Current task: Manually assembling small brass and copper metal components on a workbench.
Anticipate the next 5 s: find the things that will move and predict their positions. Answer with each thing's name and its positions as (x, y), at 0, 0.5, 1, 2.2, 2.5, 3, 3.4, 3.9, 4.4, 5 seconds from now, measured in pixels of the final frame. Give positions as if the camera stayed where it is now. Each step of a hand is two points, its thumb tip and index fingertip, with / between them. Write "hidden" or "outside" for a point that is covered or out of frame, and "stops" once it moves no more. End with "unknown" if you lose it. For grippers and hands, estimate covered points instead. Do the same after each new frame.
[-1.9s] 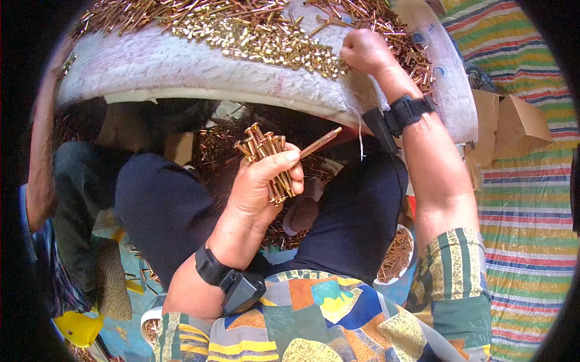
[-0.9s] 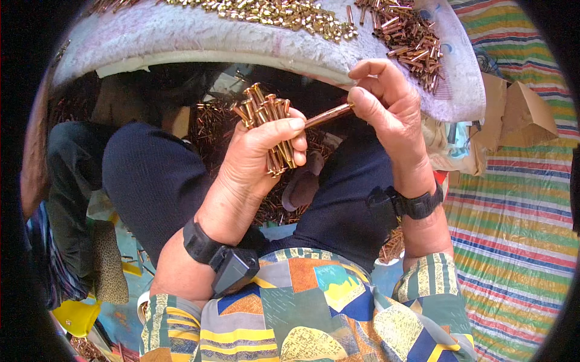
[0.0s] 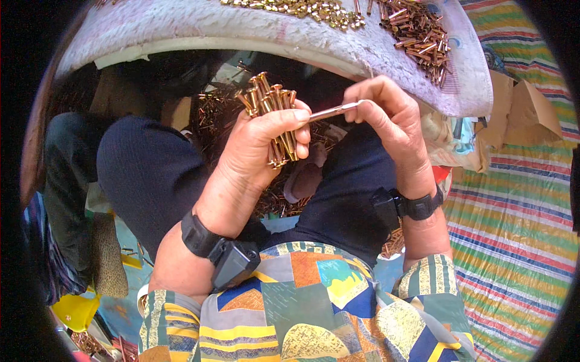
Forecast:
bundle of brass screws: (273, 118) (279, 115) (286, 121) (281, 122) (280, 119) (279, 112) (277, 118) (272, 115) (279, 114) (281, 115)
small brass nut: (359, 103) (355, 115) hidden hidden hidden hidden hidden hidden hidden hidden
copper sleeve: hidden hidden hidden hidden (387, 60) (337, 103) (337, 102) (332, 96) (341, 102) (341, 107)
small brass nut: hidden hidden hidden hidden hidden hidden hidden hidden (365, 88) (364, 100)
left hand: (302, 114)/(305, 111) (313, 117)/(314, 97) (316, 129)/(322, 114) (305, 114)/(306, 118) (307, 107)/(306, 114) (312, 107)/(311, 105) (310, 111)/(309, 112) (303, 106)/(305, 107) (313, 109)/(312, 110) (314, 113)/(313, 113)
right hand: (376, 81)/(363, 109) (352, 101)/(359, 127) (313, 110)/(312, 115) (402, 44)/(395, 37) (402, 55)/(402, 47) (351, 91)/(354, 100) (374, 31)/(373, 30) (371, 35)/(366, 33) (370, 94)/(365, 81) (367, 92)/(363, 88)

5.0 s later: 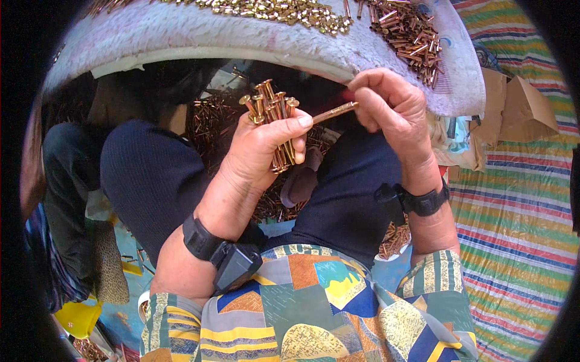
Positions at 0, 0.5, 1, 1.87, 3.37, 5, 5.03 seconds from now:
bundle of brass screws: (275, 121) (274, 121) (270, 124) hidden (252, 118) (276, 123) (276, 122)
right hand: (358, 96)/(354, 93) (365, 106)/(361, 109) (362, 113)/(358, 113) (349, 115)/(350, 129) outside (404, 61)/(410, 55) (411, 57)/(417, 53)

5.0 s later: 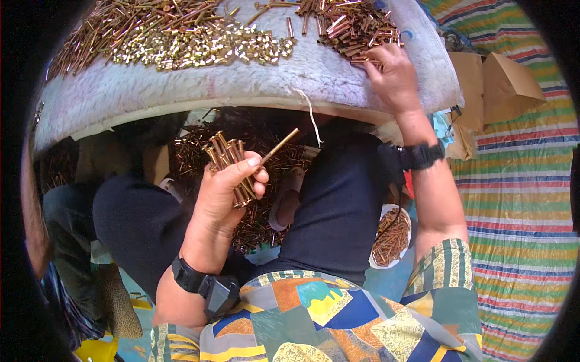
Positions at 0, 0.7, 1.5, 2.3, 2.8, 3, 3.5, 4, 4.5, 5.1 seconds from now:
bundle of brass screws: (232, 166) (226, 163) (217, 166) (214, 163) (224, 153) (216, 159) (218, 160) (223, 163) (233, 143) (251, 148)
long brass screw: (280, 147) (275, 142) (265, 145) (261, 139) (273, 132) (265, 138) (266, 142) (275, 150) (285, 150) (294, 150)
copper sleeve: (364, 62) (305, 118) (267, 143) (262, 138) (276, 129) (267, 136) (269, 141) (277, 149) (288, 148) (298, 149)
small brass nut: hidden hidden hidden hidden (300, 112) (290, 117) (292, 123) (302, 133) hidden hidden
left hand: (253, 158)/(257, 159) (250, 156)/(254, 152) (239, 156)/(244, 149) (233, 150)/(241, 144) (244, 143)/(252, 132) (237, 148)/(245, 137) (241, 150)/(249, 141) (247, 159)/(255, 148) (262, 154)/(265, 148) (271, 149)/(275, 142)
right hand: (366, 62)/(372, 56) (318, 114)/(309, 109) (310, 48)/(308, 47) (301, 52)/(299, 48) (305, 115)/(300, 88) (296, 119)/(295, 92) (297, 120)/(295, 91) (302, 132)/(303, 101) (313, 132)/(312, 139) (319, 131)/(319, 146)

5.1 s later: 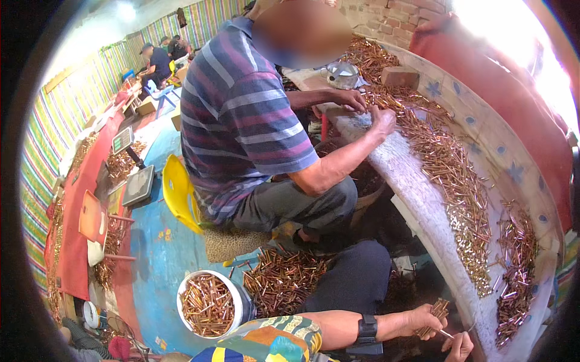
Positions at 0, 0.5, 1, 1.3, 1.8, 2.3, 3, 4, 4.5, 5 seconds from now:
long brass screw: hidden hidden hidden hidden hidden (463, 338) (455, 332) (457, 325) (449, 322) (454, 317)
copper sleeve: hidden hidden hidden hidden hidden hidden hidden (481, 320) (454, 322) (454, 316)
left hand: (442, 325)/(443, 324) (437, 326)/(437, 324) (441, 329)/(443, 327) (442, 328)/(446, 320) (430, 338)/(435, 336) (447, 327)/(447, 328) (446, 332)/(444, 331) (446, 323)/(445, 324) (444, 316)/(443, 316) (444, 314)/(444, 315)
right hand: (462, 334)/(454, 341) (449, 337)/(446, 339) (459, 341)/(445, 353) (459, 334)/(451, 346) (436, 325)/(433, 328) (470, 340)/(470, 339) (505, 337)/(507, 340) (482, 321)/(492, 315) (464, 319)/(462, 324) (493, 287)/(494, 286)

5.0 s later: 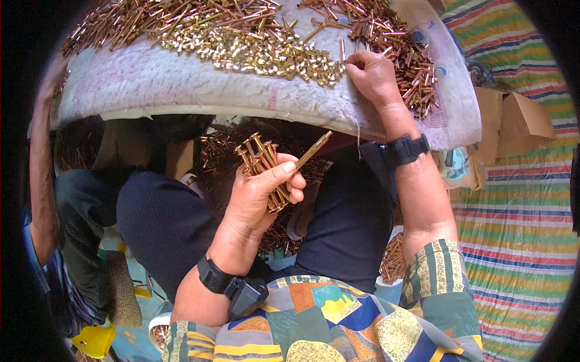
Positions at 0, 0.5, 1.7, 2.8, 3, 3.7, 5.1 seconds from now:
bundle of brass screws: (265, 168) (272, 168) (274, 171) (272, 175) (271, 175) (265, 175) (274, 177)
long brass screw: (312, 151) (318, 152) (320, 158) (320, 177) (319, 172) (314, 177) hidden
copper sleeve: (313, 150) (319, 151) (322, 157) (323, 176) (321, 171) (316, 177) hidden
small brass nut: hidden hidden (348, 138) (342, 169) (340, 165) (336, 173) hidden
left hand: (291, 164)/(295, 160) (296, 163)/(299, 160) (299, 167)/(303, 163) (300, 179)/(301, 175) unknown
right hand: (348, 64)/(349, 61) (370, 82)/(367, 84) (356, 136)/(346, 131) (346, 152)/(349, 177) (345, 152)/(341, 166) (345, 155)/(340, 175) (305, 181)/(313, 168)

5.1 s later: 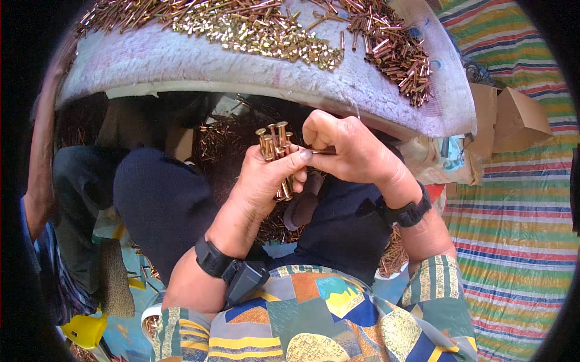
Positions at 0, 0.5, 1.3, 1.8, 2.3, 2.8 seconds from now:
bundle of brass screws: (277, 154) (257, 143) (261, 138) (264, 141) (276, 145) (262, 142)
long brass screw: (319, 152) (309, 129) (313, 119) (313, 126) (313, 140) (309, 121)
copper sleeve: (343, 40) (347, 33) (354, 118) (331, 126) (319, 137) (309, 119)
left hand: (307, 150)/(306, 151) (281, 131)/(284, 137) (280, 120)/(282, 136) (287, 126)/(291, 134) (310, 146)/(308, 149) (291, 131)/(291, 140)
right hand: (309, 158)/(317, 145) (347, 38)/(359, 41) (374, 114)/(371, 109) (352, 125)/(353, 118) (327, 128)/(326, 130) (343, 60)/(337, 53)

